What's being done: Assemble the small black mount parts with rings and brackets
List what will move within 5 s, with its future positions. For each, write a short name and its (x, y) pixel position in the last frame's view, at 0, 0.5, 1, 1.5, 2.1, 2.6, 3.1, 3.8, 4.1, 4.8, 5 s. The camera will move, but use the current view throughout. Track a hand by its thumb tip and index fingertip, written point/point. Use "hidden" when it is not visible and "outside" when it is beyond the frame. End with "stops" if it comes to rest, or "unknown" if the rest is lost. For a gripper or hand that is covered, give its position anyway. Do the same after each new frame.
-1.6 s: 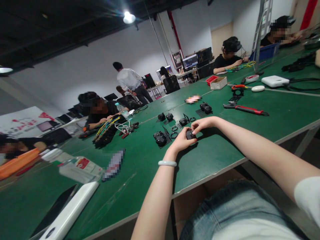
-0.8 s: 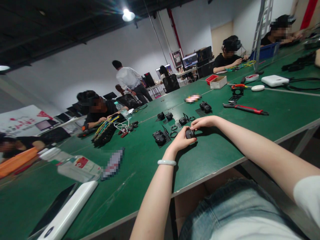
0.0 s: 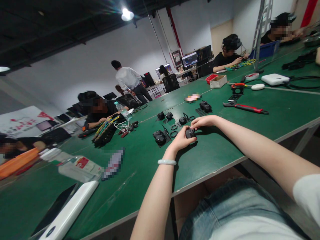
right hand: (191, 130)/(194, 131) (191, 130)/(194, 131) (190, 123)/(192, 128) (192, 125)/(192, 129) stops

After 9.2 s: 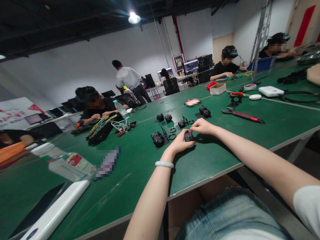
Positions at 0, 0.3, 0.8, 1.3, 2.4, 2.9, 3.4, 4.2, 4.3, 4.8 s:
small black round mount part: (189, 137) (189, 137) (189, 136) (189, 137) (189, 137) (188, 137) (183, 136) (177, 135) (179, 135) (184, 135)
adjustable wrench with red and black handle: (242, 115) (242, 115) (242, 115) (242, 115) (242, 115) (242, 116) (241, 116) (200, 111) (200, 113) (211, 126)
left hand: (194, 143)/(191, 133) (194, 143)/(191, 133) (194, 143)/(192, 133) (194, 143)/(192, 133) (194, 143)/(191, 133) (193, 144)/(190, 133) (185, 142)/(188, 131) (177, 137)/(179, 128) (180, 138)/(181, 128) (191, 142)/(186, 125)
right hand: (192, 129)/(195, 133) (192, 129)/(195, 133) (192, 129)/(191, 132) (192, 129)/(191, 132) (191, 129)/(193, 133) (225, 117)/(230, 112) (229, 112)/(235, 110) (201, 114)/(197, 109) (198, 118)/(194, 114) (206, 134)/(207, 131)

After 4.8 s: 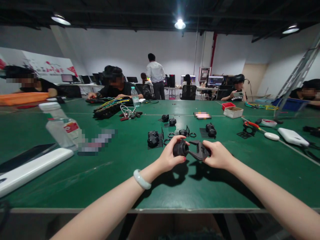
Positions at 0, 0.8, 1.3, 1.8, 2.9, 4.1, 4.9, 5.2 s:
small black round mount part: (181, 149) (178, 150) (178, 150) (177, 149) (180, 156) (182, 161) stops
adjustable wrench with red and black handle: (213, 153) (205, 159) (204, 159) (204, 157) (204, 158) (206, 156) stops
left hand: (185, 160)/(186, 139) (182, 159)/(184, 140) (181, 158)/(184, 141) (179, 153)/(183, 141) (186, 164)/(186, 149) (187, 171)/(189, 156) stops
right hand: (204, 157)/(206, 154) (194, 171)/(200, 157) (193, 172)/(201, 158) (193, 171)/(202, 157) (196, 175)/(204, 159) stops

